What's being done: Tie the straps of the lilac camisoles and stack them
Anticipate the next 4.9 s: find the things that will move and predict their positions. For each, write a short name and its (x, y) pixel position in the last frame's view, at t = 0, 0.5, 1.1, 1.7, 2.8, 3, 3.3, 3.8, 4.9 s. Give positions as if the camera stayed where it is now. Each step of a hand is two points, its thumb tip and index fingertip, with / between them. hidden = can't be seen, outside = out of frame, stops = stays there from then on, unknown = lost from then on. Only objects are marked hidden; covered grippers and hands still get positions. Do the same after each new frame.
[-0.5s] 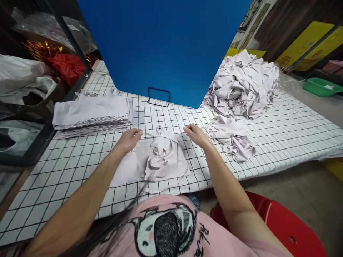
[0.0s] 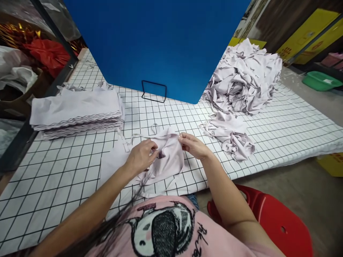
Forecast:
lilac camisole: (166, 155) (170, 147) (157, 143) (129, 157) outside (134, 217) (96, 53) (142, 160) (143, 164)
left hand: (159, 151)/(158, 152) (161, 139)/(166, 151) (162, 122)/(160, 126) (72, 151)/(74, 146) unknown
right hand: (178, 137)/(182, 143) (188, 125)/(182, 126) (159, 127)/(158, 129) (195, 149)/(204, 141) outside/(277, 230) (215, 194)/(203, 162) (211, 32)/(213, 43) (179, 161)/(174, 162) (176, 158)/(177, 157)

